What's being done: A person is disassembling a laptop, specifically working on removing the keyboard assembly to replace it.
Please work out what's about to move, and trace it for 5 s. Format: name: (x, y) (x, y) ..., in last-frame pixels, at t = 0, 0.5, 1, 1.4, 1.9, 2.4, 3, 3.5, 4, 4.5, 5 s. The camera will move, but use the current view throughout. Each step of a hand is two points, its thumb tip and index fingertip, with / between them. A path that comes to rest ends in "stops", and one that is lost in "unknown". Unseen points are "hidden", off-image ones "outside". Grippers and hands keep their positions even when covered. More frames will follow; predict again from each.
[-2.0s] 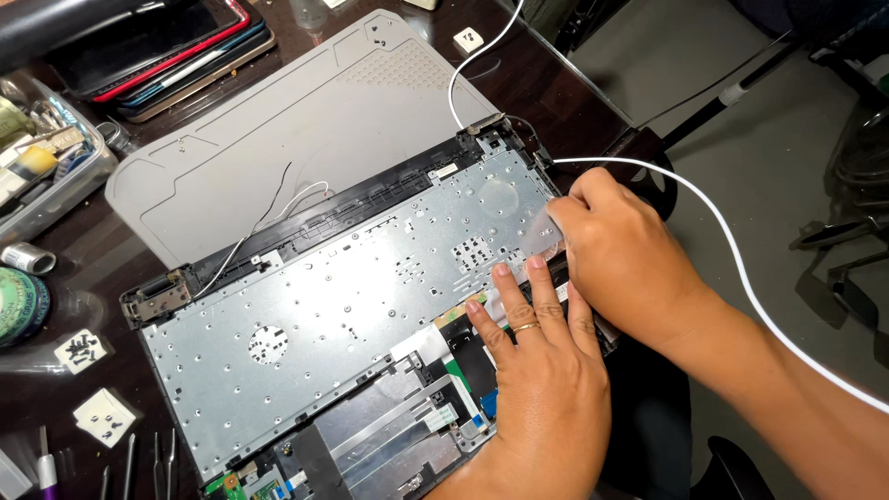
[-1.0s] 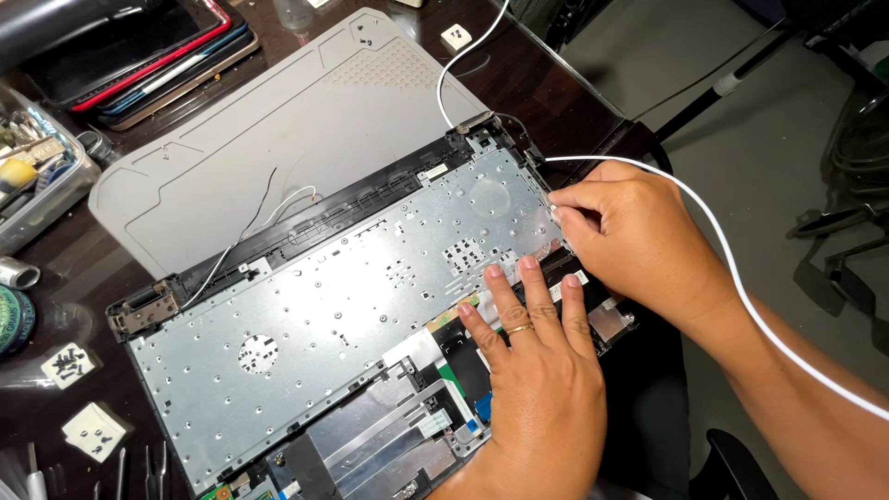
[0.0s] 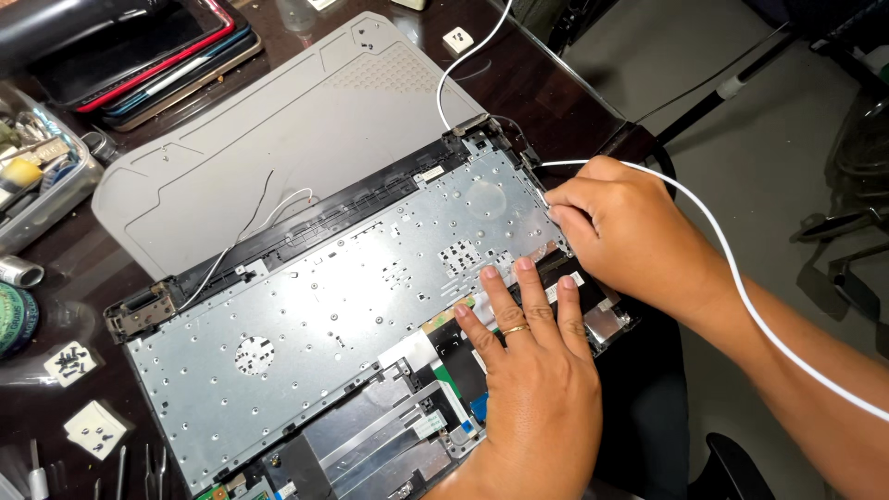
small metal pry tool: (549, 207) (548, 210) (548, 206) (549, 203) (548, 197) (540, 190) (543, 190) (560, 212) (555, 213) (549, 215) (556, 211)
right hand: (560, 206)/(547, 206) (556, 211)/(546, 213) (559, 211)/(545, 202) (561, 207)/(546, 201) (564, 199)/(550, 196) (567, 196)/(545, 194) (565, 191)/(548, 195) (586, 214)/(551, 202) (572, 219)/(547, 203) stops

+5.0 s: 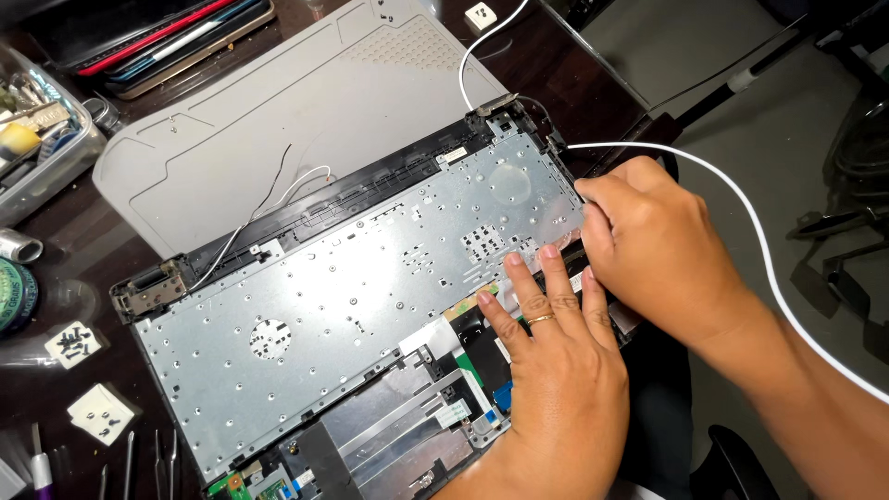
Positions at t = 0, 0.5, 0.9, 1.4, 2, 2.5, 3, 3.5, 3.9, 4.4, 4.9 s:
small metal pry tool: (585, 200) (581, 194) (571, 192) hidden hidden (567, 189) (566, 189) (565, 188) (582, 187) (571, 189) (569, 191)
right hand: (601, 212)/(578, 191) (597, 203)/(574, 182) (590, 195)/(565, 181) (588, 208)/(575, 202) (584, 198)/(569, 197) (586, 190)/(564, 183) (595, 201)/(578, 199) (585, 196)/(567, 188) stops

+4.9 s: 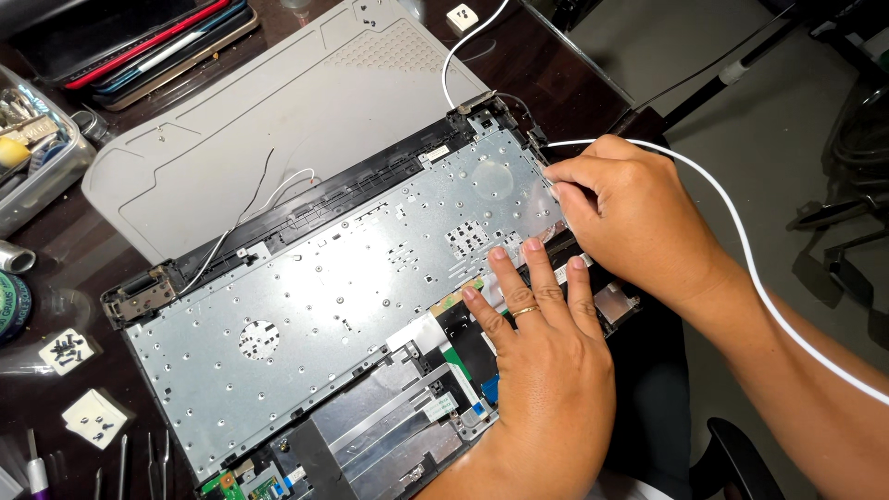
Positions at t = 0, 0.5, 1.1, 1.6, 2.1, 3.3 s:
small metal pry tool: (550, 182) (545, 175) (533, 179) (554, 177) (565, 173) (575, 136)
left hand: (576, 326)/(575, 260) (577, 325)/(576, 259) (576, 324)/(576, 259) (576, 326)/(576, 258) (578, 326)/(576, 258) (589, 300)/(588, 247)
right hand: (566, 184)/(547, 173) (561, 178)/(543, 173) (547, 176)/(535, 173) (568, 179)/(551, 171) (574, 172)/(558, 169) (599, 137)/(574, 133)

